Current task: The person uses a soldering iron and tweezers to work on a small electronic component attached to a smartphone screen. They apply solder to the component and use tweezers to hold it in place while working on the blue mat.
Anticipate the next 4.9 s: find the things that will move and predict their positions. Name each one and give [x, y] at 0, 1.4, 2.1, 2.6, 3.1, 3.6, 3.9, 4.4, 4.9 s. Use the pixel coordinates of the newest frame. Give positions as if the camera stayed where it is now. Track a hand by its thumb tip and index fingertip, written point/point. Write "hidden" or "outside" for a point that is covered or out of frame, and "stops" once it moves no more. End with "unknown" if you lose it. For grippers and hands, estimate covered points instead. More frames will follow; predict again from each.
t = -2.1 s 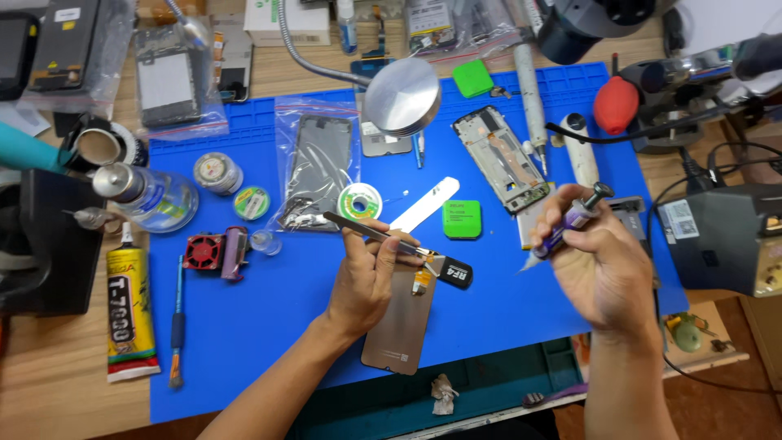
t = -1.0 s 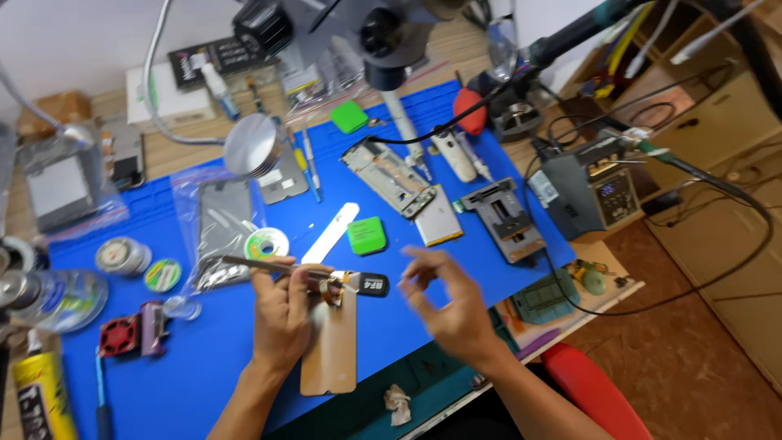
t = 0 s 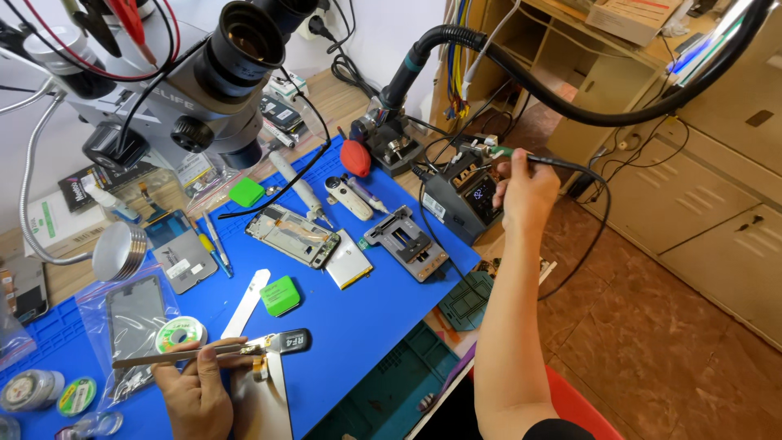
green-grip soldering iron: [517, 154] [265, 328] [262, 325] [264, 323] [259, 328] stops
metal tweezers: [178, 356] [189, 346] [174, 356] [187, 364] [192, 362] stops
left hand: [204, 350]/[198, 348] [208, 344]/[211, 340] [212, 350]/[194, 346] [225, 350]/[224, 347] stops
right hand: [519, 152]/[508, 161] [288, 329]/[291, 321] [289, 326]/[290, 321] [290, 325]/[292, 319] [285, 331]/[287, 325] [281, 335]/[282, 327] stops

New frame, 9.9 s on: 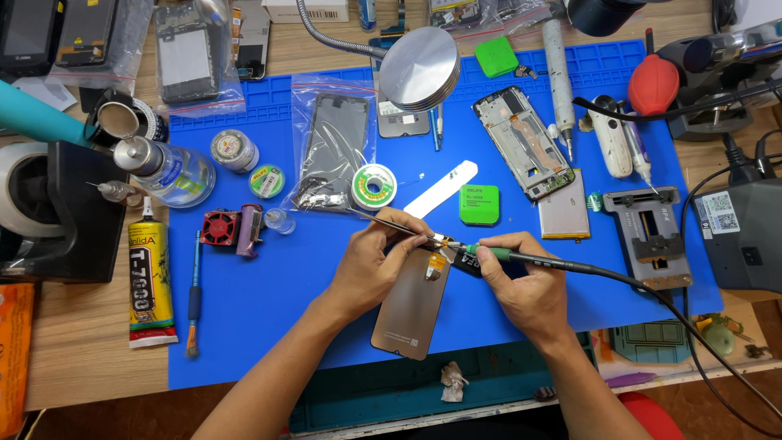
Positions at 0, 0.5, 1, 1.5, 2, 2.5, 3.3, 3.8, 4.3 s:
green-grip soldering iron: [506, 254] [507, 254] [508, 256] [529, 257] [629, 293] outside outside hidden hidden
metal tweezers: [391, 224] [392, 223] [393, 224] [386, 221] [370, 229] [344, 264] [346, 274] [349, 278] [353, 266]
left hand: [424, 236]/[422, 231] [423, 235]/[421, 232] [423, 234]/[422, 231] [421, 230]/[419, 227] [409, 235]/[404, 227] [388, 260]/[375, 254] [383, 274]/[379, 266] [390, 281]/[385, 271] [389, 261]/[385, 259]
right hand: [481, 248]/[484, 246] [483, 247]/[486, 244] [482, 249]/[484, 248] [507, 243]/[507, 247] [619, 294]/[610, 268] outside outside [669, 266]/[648, 250] [427, 6]/outside

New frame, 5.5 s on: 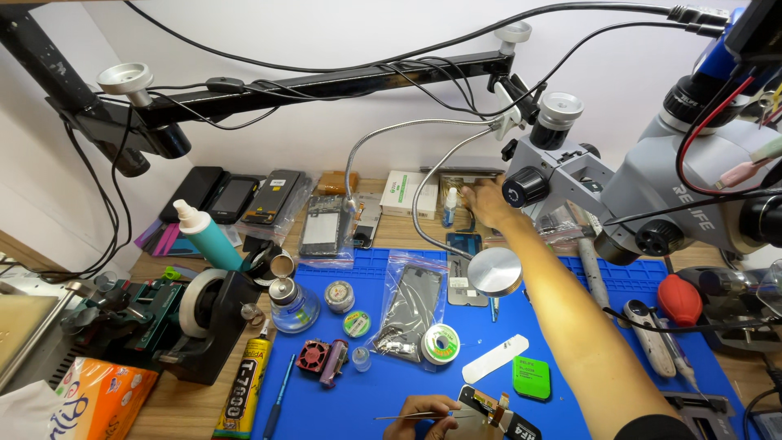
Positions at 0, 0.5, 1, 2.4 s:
left hand: [457, 414]/[447, 409] [449, 413]/[444, 411] [449, 415]/[443, 412] [426, 423]/[434, 418]
right hand: [463, 186]/[473, 210] [464, 189]/[467, 201] [471, 188]/[464, 189] [493, 209]/[492, 204]

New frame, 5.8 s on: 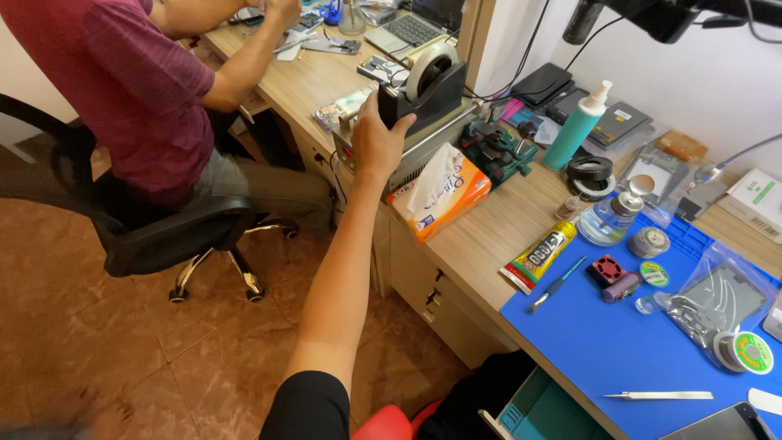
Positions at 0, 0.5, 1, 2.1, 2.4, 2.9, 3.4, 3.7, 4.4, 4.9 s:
black tape dispenser: [424, 88] [417, 105] stops
smartphone screen with flex cable: [721, 428] [721, 428] [721, 428] outside outside outside outside outside outside outside
white cotton swab: hidden hidden hidden outside outside outside outside outside [663, 205] [661, 203]
left hand: [411, 116]/[380, 94] [369, 195]/[354, 187] [537, 266]/[536, 252] [767, 426]/outside [763, 429]/outside outside outside outside outside/[706, 425] outside/[743, 429]

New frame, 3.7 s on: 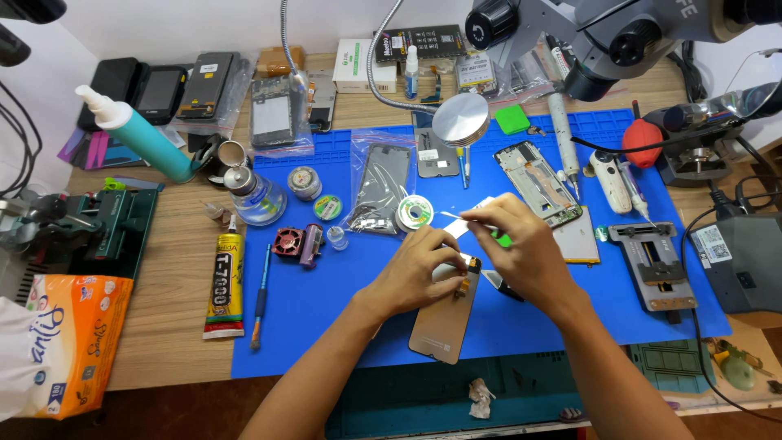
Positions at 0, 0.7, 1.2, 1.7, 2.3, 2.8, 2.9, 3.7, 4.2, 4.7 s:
white cotton swab: [456, 216] [250, 165] [244, 168] [328, 189] [445, 219] [529, 273] [530, 264] [489, 267] stops
right hand: [465, 224]/[458, 216] [265, 166]/[260, 174] [258, 163]/[260, 173] [264, 165]/[258, 171] [457, 222]/[452, 222] [554, 277]/[544, 265] [550, 269]/[536, 259] [501, 266]/[497, 264] stops

